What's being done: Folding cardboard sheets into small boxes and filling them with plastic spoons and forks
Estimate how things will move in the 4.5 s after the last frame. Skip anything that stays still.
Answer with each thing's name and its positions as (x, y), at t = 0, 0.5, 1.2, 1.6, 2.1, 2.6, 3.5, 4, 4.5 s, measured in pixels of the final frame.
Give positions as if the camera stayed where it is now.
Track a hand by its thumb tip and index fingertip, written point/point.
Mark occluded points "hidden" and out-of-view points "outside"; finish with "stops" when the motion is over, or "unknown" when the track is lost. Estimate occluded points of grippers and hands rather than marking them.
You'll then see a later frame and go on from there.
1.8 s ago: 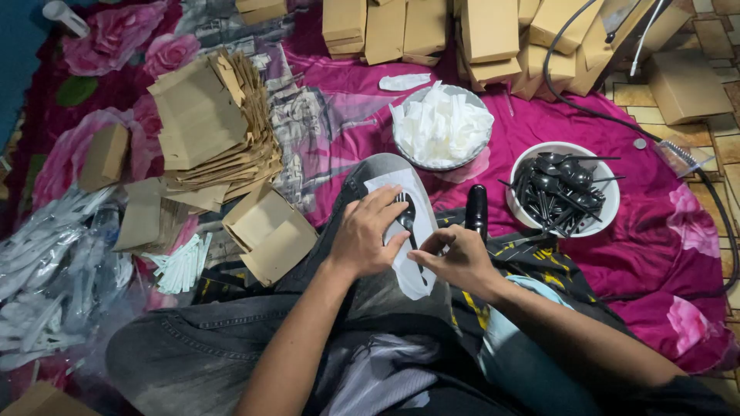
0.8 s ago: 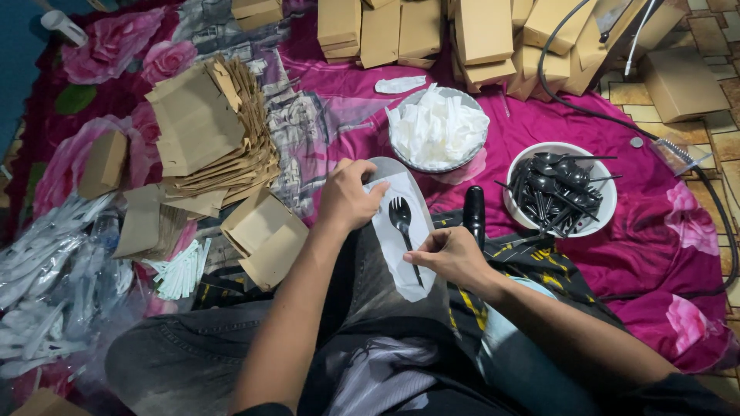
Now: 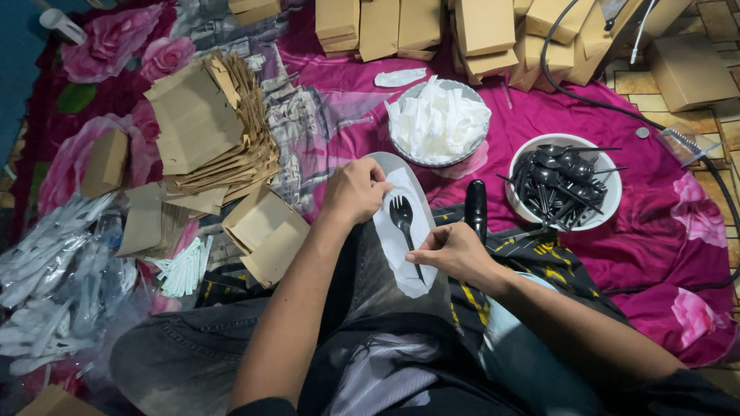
black plastic spork: (408, 236) (408, 237) (408, 237) (411, 246) (412, 248) (412, 247) (410, 241) (368, 263) (268, 336)
white paper napkin: (405, 232) (404, 233) (408, 235) (413, 243) (415, 245) (414, 246) (411, 244) (373, 260) (274, 333)
left hand: (386, 186)/(383, 182) (385, 188)/(379, 179) (405, 198)/(413, 180) (403, 219)/(413, 215) (405, 223)/(426, 214) (398, 232)/(417, 221) (403, 202)/(401, 202) (330, 269)/(328, 261) (212, 370)/(203, 364)
right hand: (410, 260)/(420, 259) (410, 262)/(420, 260) (410, 260)/(420, 258) (411, 260)/(421, 257) (412, 261)/(436, 258) (407, 265)/(408, 213) (412, 260)/(436, 192) (394, 265)/(405, 251) (314, 310)/(319, 292)

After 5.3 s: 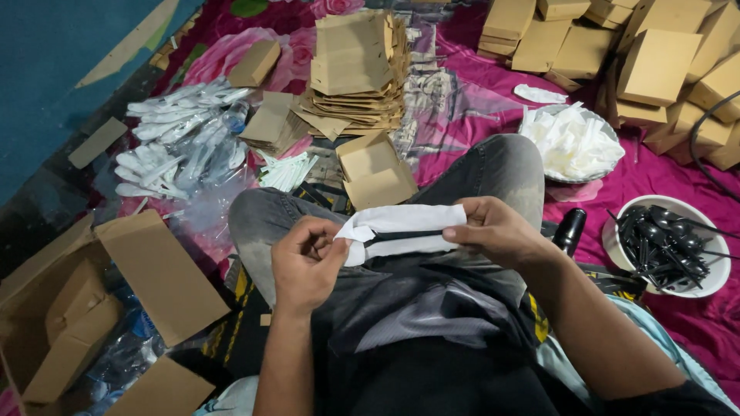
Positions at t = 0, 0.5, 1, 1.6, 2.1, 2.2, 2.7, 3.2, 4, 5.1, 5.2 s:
black plastic spork: (401, 236) (390, 237) (381, 244) (376, 251) (376, 247) hidden hidden hidden hidden hidden hidden
white paper napkin: (401, 231) (398, 239) (404, 242) (403, 246) (401, 243) (403, 242) (407, 233) (402, 226) (410, 232) (346, 116) (347, 128)
left hand: (345, 235)/(338, 230) (346, 236)/(348, 225) (352, 241)/(365, 238) (368, 244)/(364, 248) (353, 242)/(354, 227) (357, 241)/(363, 229) (358, 234)/(359, 223) (363, 234)/(362, 229) (371, 240)/(373, 229) (320, 97)/(322, 83) (316, 108)/(318, 95)
right hand: (444, 235)/(444, 229) (446, 233)/(442, 227) (451, 206)/(446, 225) (433, 242)/(434, 212) (437, 238)/(434, 225) (438, 236)/(435, 223) (444, 223)/(436, 211) (442, 218)/(443, 223) (445, 226)/(443, 222) (383, 145)/(373, 128) (369, 133)/(362, 139)

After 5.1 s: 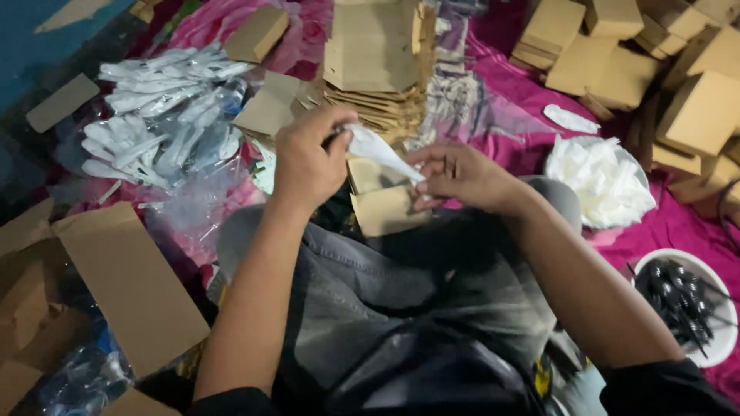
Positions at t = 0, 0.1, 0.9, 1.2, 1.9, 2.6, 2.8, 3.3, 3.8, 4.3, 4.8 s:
white paper napkin: (379, 153) (375, 161) (365, 164) (366, 164) (390, 153) (386, 144) (386, 133) (432, 121) (424, 120) (416, 119) (396, 115)
clear plastic sleeve: hidden hidden hidden hidden hidden (211, 168) (207, 101) (328, 83) (339, 94) (359, 92) (359, 88)
left hand: (352, 129)/(358, 117) (342, 135)/(348, 122) (348, 152)/(353, 145) (284, 141)/(266, 96) (230, 185)/(232, 164) (207, 169)/(217, 164) (208, 95)/(206, 93) (311, 81)/(309, 91) (326, 69)/(333, 67) (363, 83)/(367, 74) (365, 88)/(358, 81)
right hand: (417, 191)/(404, 164) (400, 171)/(388, 170) (363, 172)/(366, 184) (357, 153)/(355, 178) (384, 140)/(379, 163) (382, 134)/(395, 161) (377, 117)/(379, 151) (432, 97)/(410, 114) (425, 92)/(392, 104) (405, 89)/(392, 102) (394, 98)/(387, 126)

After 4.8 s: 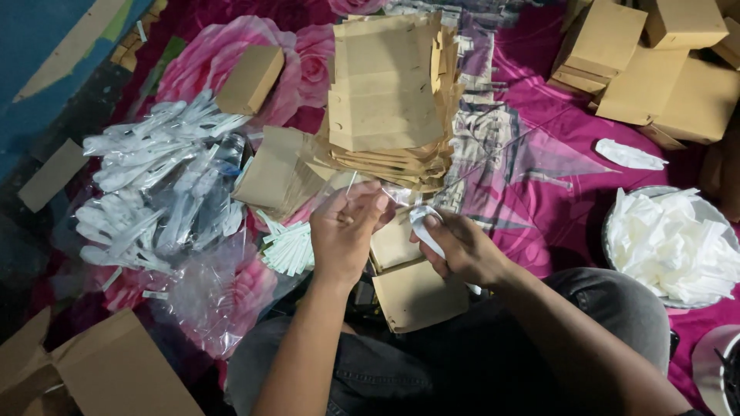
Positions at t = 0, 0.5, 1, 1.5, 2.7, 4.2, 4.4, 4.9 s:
white paper napkin: (429, 235) (426, 233) (428, 227) (394, 215) (377, 192) (352, 182) (355, 182) (166, 180)
clear plastic sleeve: (379, 199) (382, 204) (382, 206) (359, 199) (370, 189) (352, 181) (355, 180) (166, 179)
left hand: (386, 198)/(376, 184) (398, 205)/(391, 191) (414, 211)/(410, 198) (373, 197)/(360, 183) (378, 197)/(382, 196) (372, 187)/(366, 175) (379, 194)/(375, 190) (173, 177)/(178, 171)
right hand: (426, 214)/(418, 246) (427, 217)/(416, 246) (426, 243)/(417, 245) (420, 248)/(415, 199) (426, 214)/(432, 209) (451, 208)/(433, 192) (450, 211)/(433, 191) (444, 232)/(447, 176)

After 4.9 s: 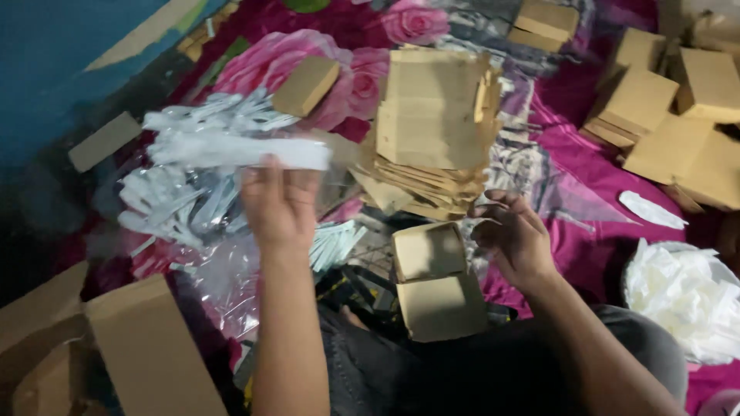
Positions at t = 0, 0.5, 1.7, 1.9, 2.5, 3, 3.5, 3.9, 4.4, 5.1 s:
white paper napkin: (260, 153) (166, 191) (295, 169) (280, 167) (266, 177) (304, 182) (365, 185) (393, 195) (398, 195) (394, 201)
clear plastic sleeve: (260, 151) (168, 188) (298, 167) (283, 166) (270, 177) (308, 181) (366, 184) (394, 193) (400, 193) (395, 199)
paper-wrapped toothpick: hidden hidden (443, 195) (377, 215) (346, 218) (425, 219) (456, 235) (455, 239) (455, 225) (446, 219)
left hand: (266, 151)/(271, 147) (185, 183)/(173, 179) (324, 168)/(303, 156) (308, 163)/(286, 154) (294, 178)/(279, 166) (334, 187)/(312, 169) (399, 194)/(382, 184) (431, 211)/(419, 199) (432, 212)/(421, 198) (431, 214)/(415, 192)
right hand: (486, 245)/(494, 195) (333, 224)/(342, 217) (458, 216)/(458, 207) (396, 226)/(401, 217) (356, 226)/(361, 227) (437, 240)/(437, 229) (469, 258)/(466, 255) (469, 267)/(468, 271) (471, 246)/(470, 235) (470, 233)/(470, 233)

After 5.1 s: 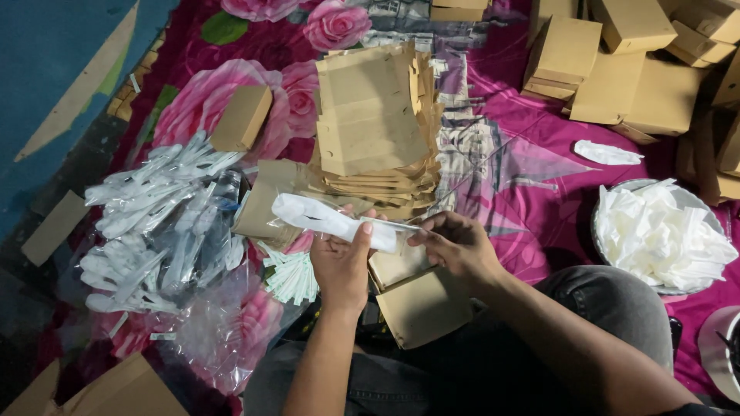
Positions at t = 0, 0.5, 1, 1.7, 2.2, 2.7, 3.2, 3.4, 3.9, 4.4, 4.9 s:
white paper napkin: (333, 222) (340, 221) (346, 226) (339, 226) (344, 227) (348, 226) (368, 227) (368, 223) (372, 219) (376, 225) (391, 229)
clear plastic sleeve: (334, 220) (341, 219) (347, 223) (341, 223) (345, 225) (349, 224) (368, 226) (368, 221) (372, 218) (376, 225) (391, 229)
paper-wrapped toothpick: (393, 224) (388, 221) (382, 220) (376, 216) (372, 217) (372, 218) (389, 223) (378, 211) (386, 219) hidden hidden
left hand: (373, 226)/(354, 207) (382, 228)/(358, 205) (387, 227)/(360, 206) (384, 224)/(359, 206) (390, 227)/(367, 210) (390, 231)/(366, 218) (403, 238)/(392, 254) (399, 226)/(383, 243) (373, 215)/(364, 225) (379, 225)/(371, 231) (381, 258)/(351, 253)
right hand: (419, 233)/(421, 232) (416, 228)/(420, 233) (423, 231)/(420, 229) (427, 238)/(417, 227) (420, 241)/(411, 229) (408, 237)/(414, 215) (413, 234)/(413, 227) (414, 236)/(415, 229) (409, 248)/(412, 230) (387, 235)/(381, 216) (401, 237)/(400, 221)

